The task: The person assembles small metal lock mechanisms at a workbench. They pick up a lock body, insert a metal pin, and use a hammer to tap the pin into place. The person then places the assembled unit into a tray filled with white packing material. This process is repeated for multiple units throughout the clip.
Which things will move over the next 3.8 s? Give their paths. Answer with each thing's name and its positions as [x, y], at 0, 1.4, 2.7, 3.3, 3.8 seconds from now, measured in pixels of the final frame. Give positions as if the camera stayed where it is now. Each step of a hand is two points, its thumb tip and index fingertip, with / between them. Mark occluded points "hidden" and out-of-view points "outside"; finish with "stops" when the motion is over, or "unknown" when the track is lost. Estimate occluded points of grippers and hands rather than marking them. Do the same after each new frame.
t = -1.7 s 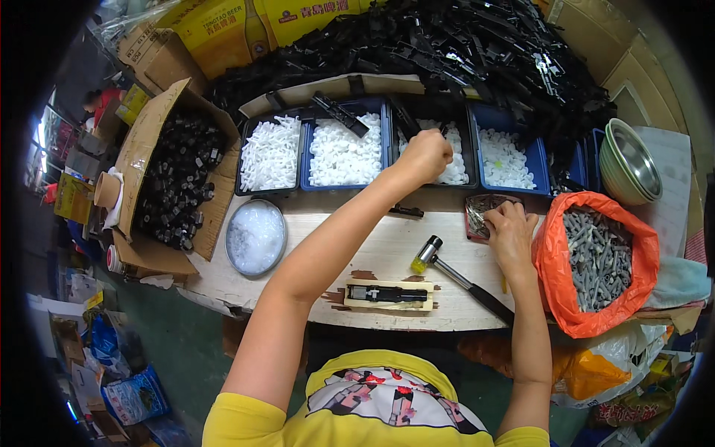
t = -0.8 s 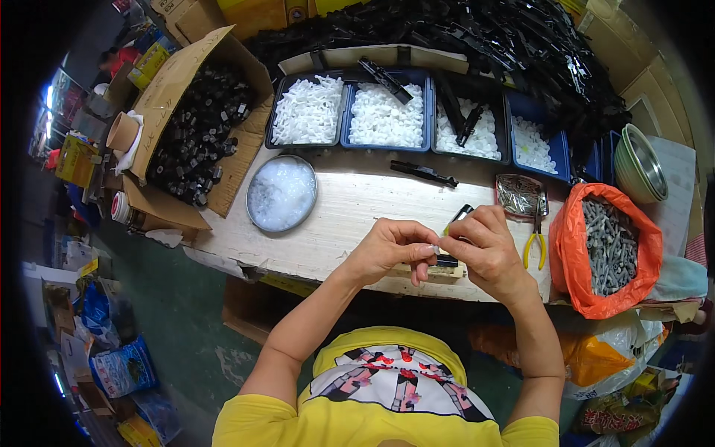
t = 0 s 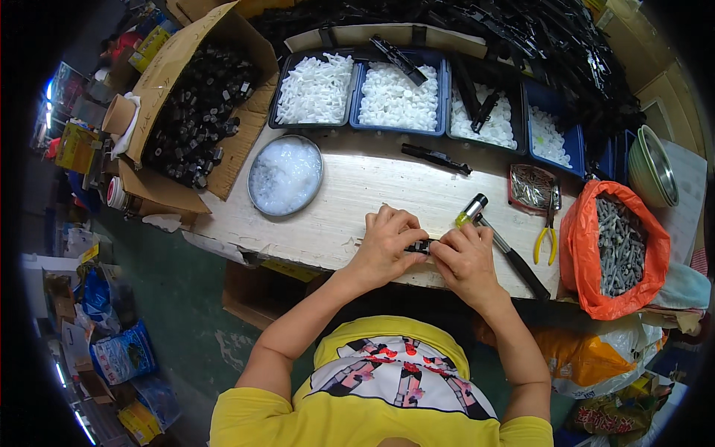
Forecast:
small white plastic piece: hidden hidden [469, 218] [441, 234] hidden
left hand: [419, 261]/[424, 238] [536, 152]/[536, 148] [458, 222]/[463, 213] [429, 239]/[433, 229] [421, 254]/[419, 252]
right hand: [436, 257]/[435, 251] [525, 202]/[519, 189] [479, 213]/[473, 212] [451, 248]/[454, 239] [440, 257]/[440, 252]

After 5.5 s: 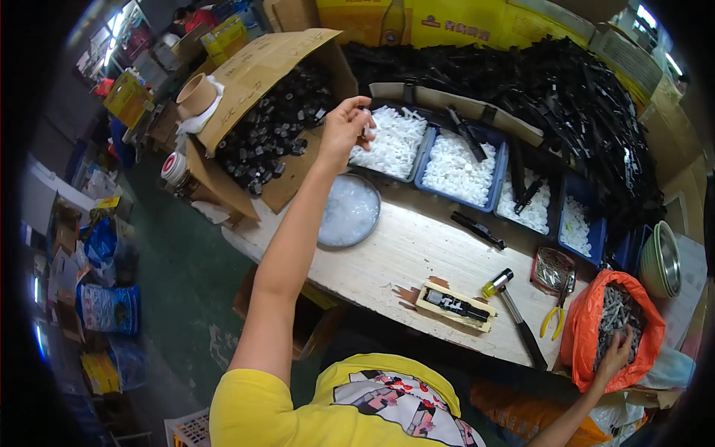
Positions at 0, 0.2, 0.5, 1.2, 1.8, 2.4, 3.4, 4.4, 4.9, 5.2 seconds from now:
long black lock cover: [478, 230] [478, 230] [478, 230] [478, 230] [478, 230] [478, 230] [478, 230] [473, 236] [467, 297] [453, 299]
small gray rod: hidden hidden hidden [465, 295] [459, 308] [475, 321] [471, 313] [474, 315] hidden hidden
slim white plastic lever: [366, 113] [329, 179] [352, 201] [419, 263] hidden hidden hidden hidden hidden hidden
left hand: [369, 113]/[371, 106] [327, 182]/[329, 178] [313, 207]/[316, 201] [411, 268]/[414, 261] [438, 306]/[447, 299] [448, 310]/[457, 296] [449, 314]/[452, 310] [450, 316]/[453, 311] [429, 307]/[431, 282] [422, 307]/[427, 284]
right hand: [620, 333]/[626, 327] [627, 339]/[632, 332] [619, 319]/[623, 310] [468, 306]/[472, 294] [466, 316]/[460, 307] [495, 320]/[493, 323] [482, 314]/[490, 318] [475, 242]/[479, 229] [462, 311]/[472, 295] [444, 313]/[453, 296]

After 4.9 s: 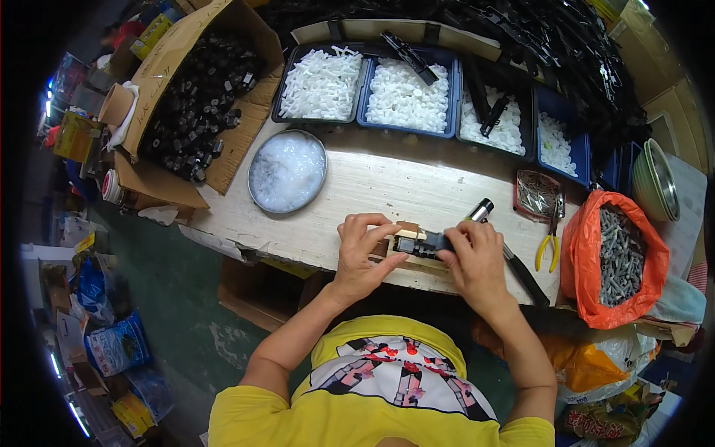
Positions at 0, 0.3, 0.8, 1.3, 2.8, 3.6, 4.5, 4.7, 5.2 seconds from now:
yellow-faced mallet with black handle: [507, 253] [507, 253] [503, 249] [479, 289] [474, 277] [501, 249] stops
yellow-handled pliers: [552, 236] [552, 236] [552, 236] [552, 236] [552, 236] [552, 235] [442, 273] [442, 277] [411, 296]
long black lock body: [426, 249] [426, 249] [426, 249] [426, 249] [426, 249] [455, 250] [390, 263] [388, 267] [332, 312]
long black lock cover: [440, 241] [423, 247] [433, 254] [433, 254] [433, 254] [464, 251] [387, 266] [384, 269] [325, 315]
left hand: [403, 258]/[398, 229] [396, 258]/[395, 232] [403, 260]/[433, 254] [407, 259]/[434, 256] [377, 259]/[384, 204] [433, 258]/[453, 234] [407, 257]/[412, 235] [408, 260]/[406, 239] [362, 281]/[376, 284]
right hand: [441, 255]/[449, 236] [422, 260]/[428, 240] [493, 246]/[497, 228] [483, 292]/[484, 278] [458, 272]/[461, 255] [531, 238]/[546, 234] [435, 290]/[445, 276] [432, 291]/[444, 278] [417, 309]/[427, 296]

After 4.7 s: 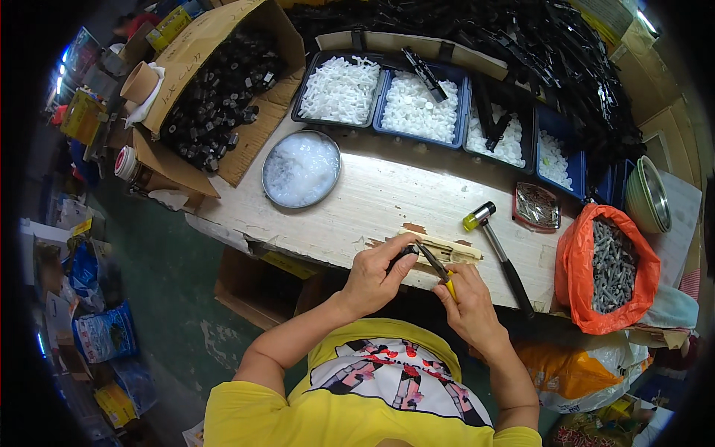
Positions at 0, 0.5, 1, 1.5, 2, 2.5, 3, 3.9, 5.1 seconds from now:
yellow-handled pliers: [445, 276] [412, 294] [549, 249] stops
long black lock body: [399, 258] [338, 302] hidden hidden hidden hidden hidden hidden hidden
long black lock cover: [399, 256] [338, 299] hidden hidden hidden hidden hidden hidden hidden
long black lock body: [425, 74] [425, 74] [425, 74] [425, 74] [462, 97] [437, 252] [437, 251] [438, 250] [444, 250]
small dark metal latch block: hidden hidden hidden hidden [234, 184] [352, 225] [385, 235] [409, 245] [406, 246]
left hand: [414, 258]/[412, 239] [368, 276]/[381, 280] [249, 169]/[243, 164] [243, 154]/[239, 147] [241, 191]/[233, 178] [352, 236]/[354, 219] [386, 248]/[389, 231] [404, 243]/[402, 237] [417, 95]/[419, 93]
right hand: [435, 290]/[446, 279] [420, 307]/[430, 294] [540, 256]/[548, 259] [481, 169]/[478, 158] [464, 112]/[471, 102] [438, 263]/[438, 239] [391, 271]/[420, 228] [434, 265]/[446, 242] [539, 209]/[536, 206]

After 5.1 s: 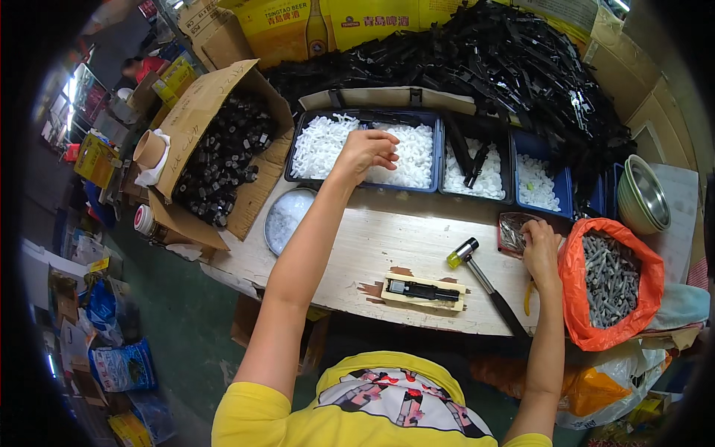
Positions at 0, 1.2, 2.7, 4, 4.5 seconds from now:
left hand: [393, 145]/[396, 143] [411, 268]/[417, 261] [407, 289]/[410, 277] [460, 174]/[466, 174] [438, 188]/[444, 191]
right hand: [529, 235]/[525, 233] [433, 270]/[435, 262] [422, 287]/[421, 285] [522, 234]/[521, 231] [522, 238]/[521, 235]

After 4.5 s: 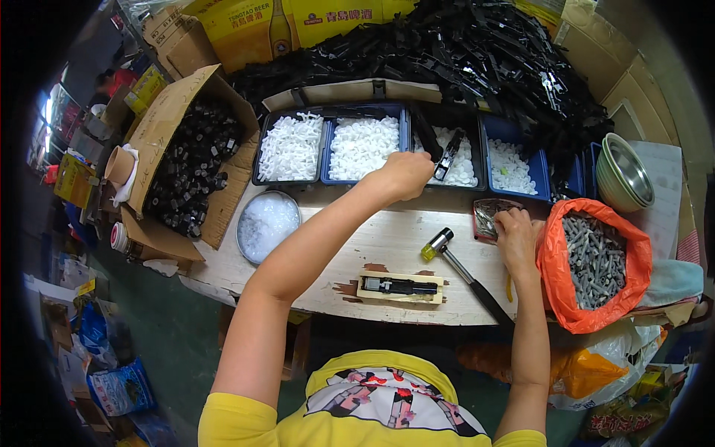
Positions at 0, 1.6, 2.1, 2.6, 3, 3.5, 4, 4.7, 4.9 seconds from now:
small white plastic piece: hidden hidden hidden hidden hidden hidden [430, 256] [414, 276] [413, 279]
thin metal pin: hidden hidden hidden hidden hidden hidden [440, 256] [418, 273] [422, 272]
left hand: [408, 179]/[414, 182] [386, 288]/[391, 275] [392, 297]/[394, 278] [448, 251]/[447, 241] [520, 186]/[521, 179] [519, 161]/[525, 157] [421, 254]/[427, 246] [406, 276]/[411, 269] [404, 280]/[409, 274]
right hand: [499, 224]/[498, 221] [407, 289]/[406, 285] [413, 295]/[402, 286] [493, 240]/[493, 235] [485, 233]/[483, 225] [498, 229]/[493, 219] [451, 265]/[449, 256] [428, 271]/[423, 265] [431, 270]/[428, 266]

